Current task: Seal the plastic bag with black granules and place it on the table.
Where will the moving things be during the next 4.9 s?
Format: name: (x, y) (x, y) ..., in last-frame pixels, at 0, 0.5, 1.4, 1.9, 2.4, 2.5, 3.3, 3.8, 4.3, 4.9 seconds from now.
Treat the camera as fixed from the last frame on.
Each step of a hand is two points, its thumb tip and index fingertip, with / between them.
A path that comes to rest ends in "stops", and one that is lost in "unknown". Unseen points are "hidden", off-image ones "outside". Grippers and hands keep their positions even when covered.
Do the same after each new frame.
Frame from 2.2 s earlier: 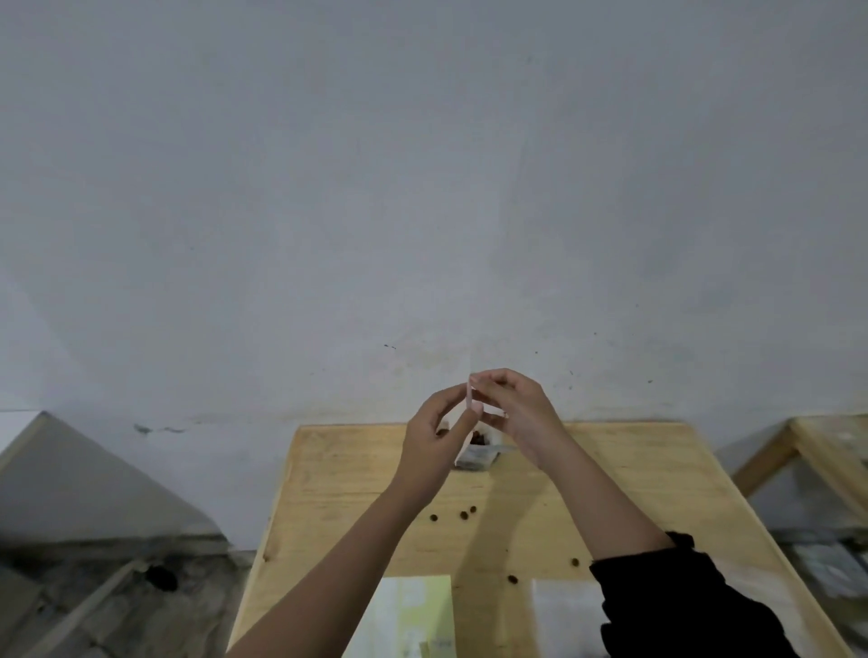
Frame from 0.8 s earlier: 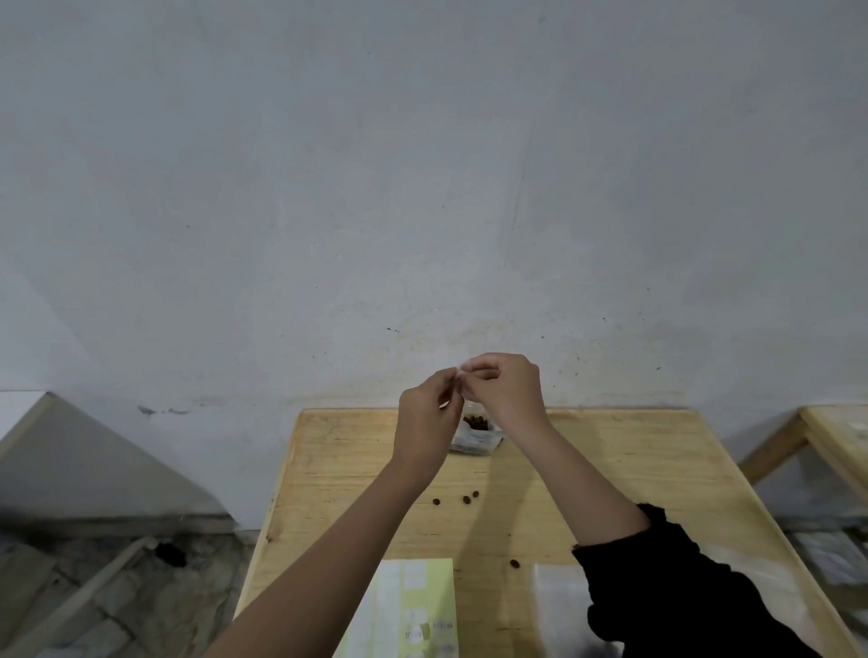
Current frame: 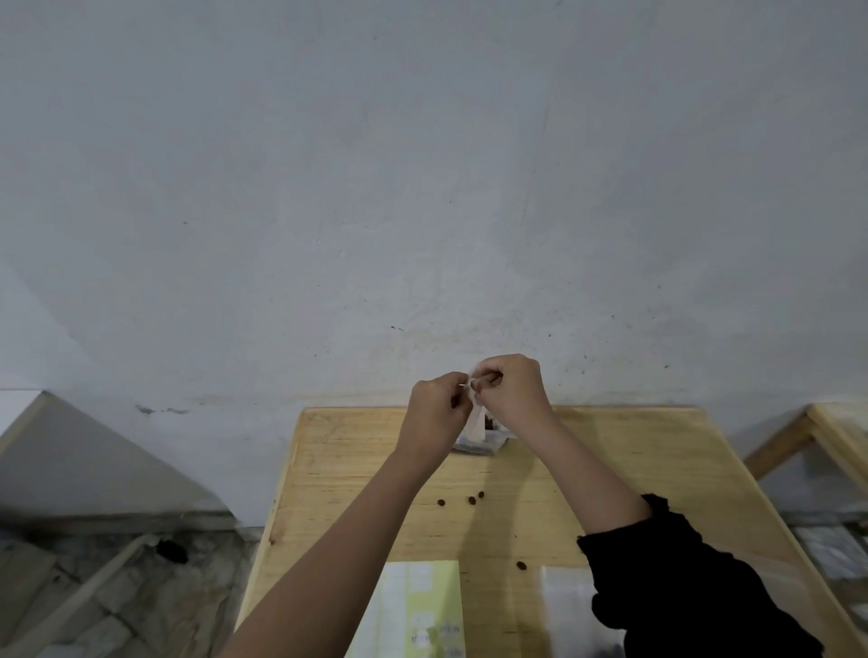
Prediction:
translucent zip bag: (472, 414) (474, 402) (480, 386) (471, 405) (443, 409) (433, 422) (422, 470) (435, 438) (436, 444) (436, 447)
metal spoon: (499, 434) (499, 434) (499, 434) (499, 434) (499, 434) (499, 434) (485, 406) (500, 397) (498, 412) (496, 404)
left hand: (457, 393)/(465, 395) (458, 383)/(463, 371) (517, 406)/(486, 332) (509, 416)/(487, 352) (476, 425)/(449, 364) (467, 440)/(441, 380) (476, 446)/(448, 415) (469, 444)/(433, 391) (472, 457)/(438, 399) (468, 461)/(439, 396)
right hand: (483, 387)/(471, 392) (503, 386)/(490, 385) (496, 375)/(484, 371) (466, 396)/(474, 374) (488, 380)/(483, 379) (507, 389)/(503, 390) (507, 395)/(498, 398) (530, 393)/(516, 390) (533, 407)/(520, 407) (542, 390)/(525, 393)

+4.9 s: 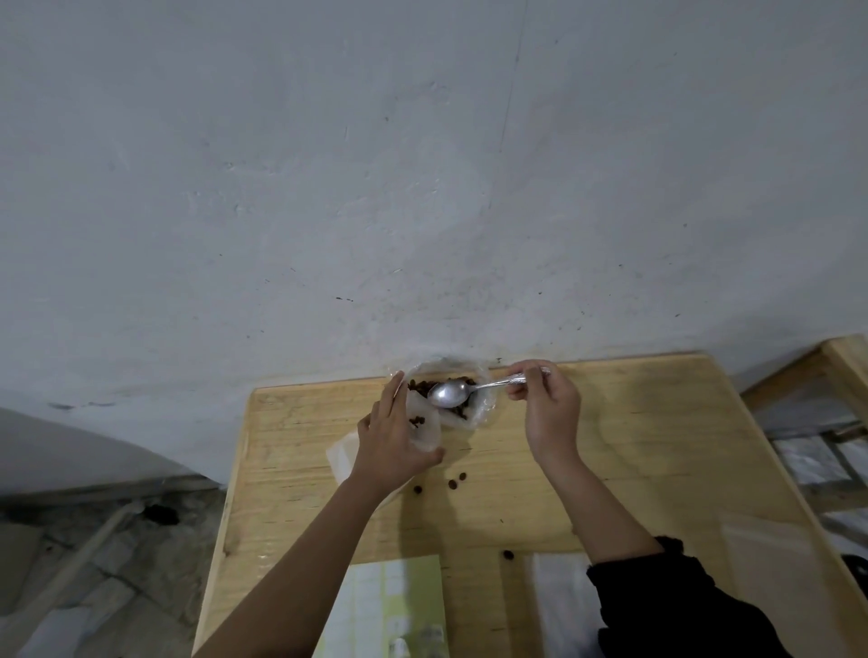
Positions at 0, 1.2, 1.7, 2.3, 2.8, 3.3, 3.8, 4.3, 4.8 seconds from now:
translucent zip bag: (407, 437) (413, 434) (413, 435) (414, 436) (409, 441) (396, 445) (437, 436) (460, 438) (444, 412)
metal spoon: (475, 388) (471, 398) (480, 390) (491, 386) (488, 387) (467, 409) (483, 477) stops
left hand: (445, 450)/(408, 374) (449, 441)/(413, 371) (451, 445)/(417, 375) (457, 444)/(414, 373) (453, 452)/(411, 379) (441, 443)/(408, 375) (457, 394)/(437, 346) (409, 366)/(416, 351) (398, 358)/(402, 332)
right hand: (530, 366)/(510, 371) (524, 373)/(505, 377) (518, 383)/(502, 380) (542, 374)/(523, 377) (543, 368)/(522, 371) (503, 406)/(493, 404) (459, 381)/(443, 359) (479, 357)/(480, 357) (478, 352)/(479, 350)

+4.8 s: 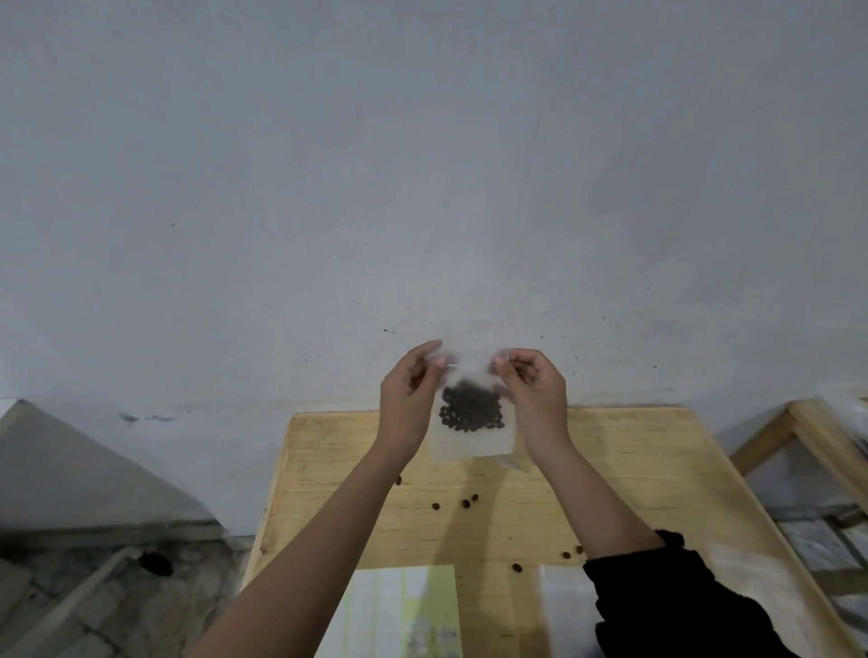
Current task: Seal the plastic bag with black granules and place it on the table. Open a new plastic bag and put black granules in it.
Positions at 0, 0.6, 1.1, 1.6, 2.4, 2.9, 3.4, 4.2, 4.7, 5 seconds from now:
translucent zip bag: (472, 404) (455, 413) (463, 408) (462, 429) (569, 433) (683, 483) (625, 587) (587, 644) stops
translucent zip bag: (759, 592) (759, 592) (759, 592) (759, 592) (759, 592) (759, 592) (759, 592) (759, 592) (770, 624) (772, 631)
left hand: (440, 361)/(443, 344) (431, 357)/(434, 339) (452, 362)/(450, 346) (448, 383)/(443, 356) (561, 394)/(556, 366) (666, 432)/(659, 404) (620, 573)/(584, 517) (718, 590)/(695, 558) (763, 645)/(721, 597) (757, 633)/(723, 597)
right hand: (498, 360)/(499, 358) (470, 363)/(478, 357) (462, 361)/(480, 356) (466, 385)/(481, 381) (591, 400)/(598, 391) (724, 433)/(727, 425) (657, 564)/(674, 527) (780, 631)/(776, 609) outside/(826, 655) outside/(827, 652)

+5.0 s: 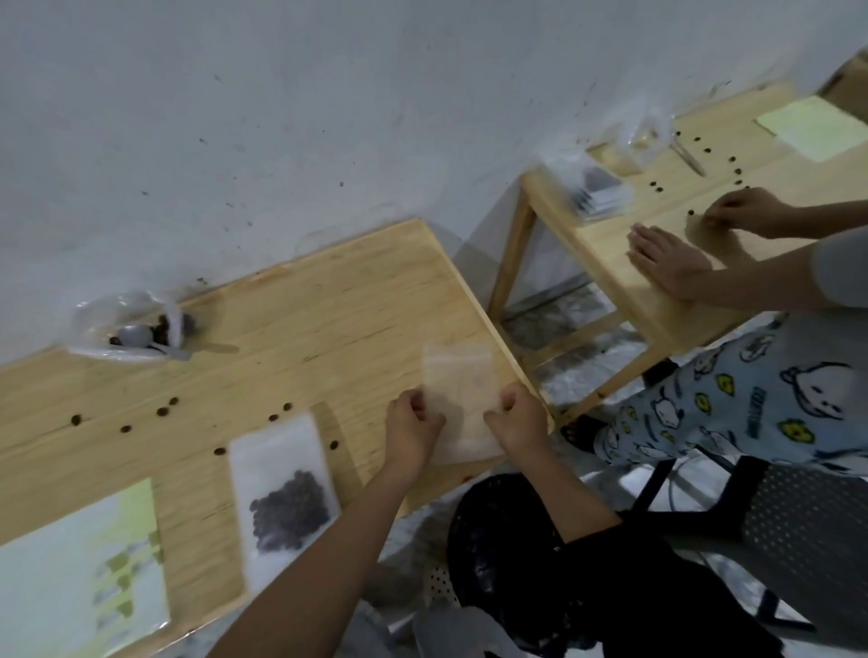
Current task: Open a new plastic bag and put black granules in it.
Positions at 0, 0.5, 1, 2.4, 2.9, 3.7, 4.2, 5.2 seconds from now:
translucent zip bag: (461, 403) (373, 370) (112, 350) outside (26, 315) (57, 339) (106, 341) (35, 321)
left hand: (442, 412)/(424, 392) (329, 343)/(320, 334) (18, 322)/(21, 312) outside outside outside/(14, 309) (32, 325)/(61, 312) (65, 371)/outside
right hand: (489, 413)/(498, 402) (405, 356)/(404, 334) (154, 312)/(134, 305) outside (15, 289)/outside (51, 303)/(13, 310) (93, 310)/(56, 315) (20, 279)/(22, 294)

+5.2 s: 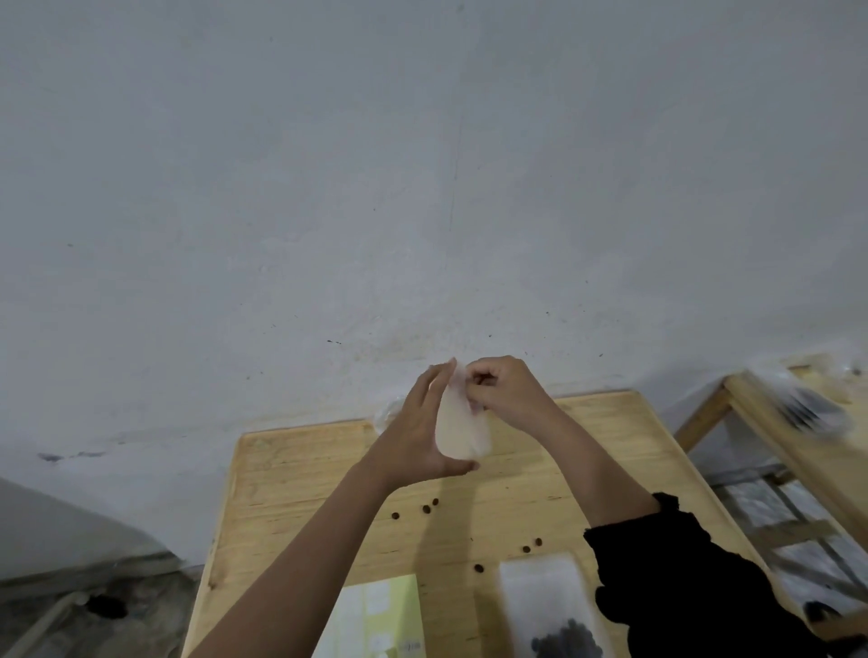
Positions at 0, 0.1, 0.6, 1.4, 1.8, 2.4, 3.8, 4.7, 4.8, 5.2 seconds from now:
translucent zip bag: (461, 421) (458, 418) (419, 413) (407, 410) (377, 463) (382, 474) (383, 473) (393, 468) stops
metal spoon: (454, 466) (454, 466) (454, 466) (454, 466) (454, 466) (437, 398) (455, 398) (454, 405) (450, 412) (450, 411)
left hand: (485, 467)/(453, 357) (477, 462)/(449, 359) (455, 440)/(421, 365) (430, 425)/(413, 372) (412, 452)/(387, 401) (416, 454)/(393, 408) (420, 466)/(379, 413) (428, 474)/(395, 412) (429, 476)/(397, 414) (424, 472)/(386, 415)
right hand: (471, 391)/(469, 401) (471, 387)/(471, 397) (425, 418)/(419, 398) (422, 390)/(417, 394) (457, 436)/(465, 433) (462, 428)/(460, 440) (496, 417)/(486, 414) (487, 427)/(478, 424) (486, 432)/(477, 431) (489, 433)/(479, 431)

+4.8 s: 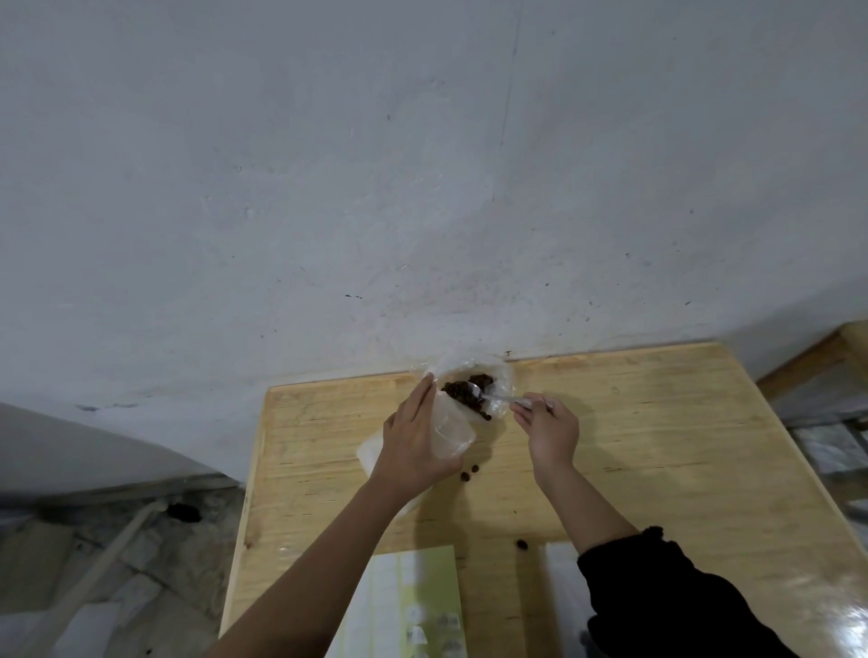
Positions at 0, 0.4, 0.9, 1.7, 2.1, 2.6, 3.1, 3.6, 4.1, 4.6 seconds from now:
translucent zip bag: (429, 441) (424, 444) (409, 445) (404, 468) (403, 475) (422, 443) (419, 445) (406, 458) (404, 478) (400, 489)
metal spoon: (496, 397) (496, 397) (471, 398) (487, 366) (476, 364) (492, 385) (479, 402) (466, 395) (492, 373) (462, 368)
open plastic supply bag of black granules: (471, 388) (471, 388) (471, 388) (445, 385) (443, 381) (460, 385) (460, 385) (460, 385) (458, 382) (442, 382)
left hand: (469, 451)/(431, 378) (463, 444)/(419, 378) (457, 436)/(409, 372) (441, 434)/(395, 390) (442, 442)/(401, 399) (457, 442)/(422, 375) (451, 443)/(415, 378) (450, 433)/(404, 378) (446, 449)/(413, 399) (444, 455)/(407, 414)
right hand: (536, 399)/(524, 395) (539, 400)/(528, 397) (513, 376)/(498, 382) (511, 368)/(500, 358) (504, 371)/(494, 359) (535, 394)/(526, 386) (522, 412)/(514, 405) (517, 376)/(504, 379) (516, 382)/(510, 367) (499, 379)/(490, 363)

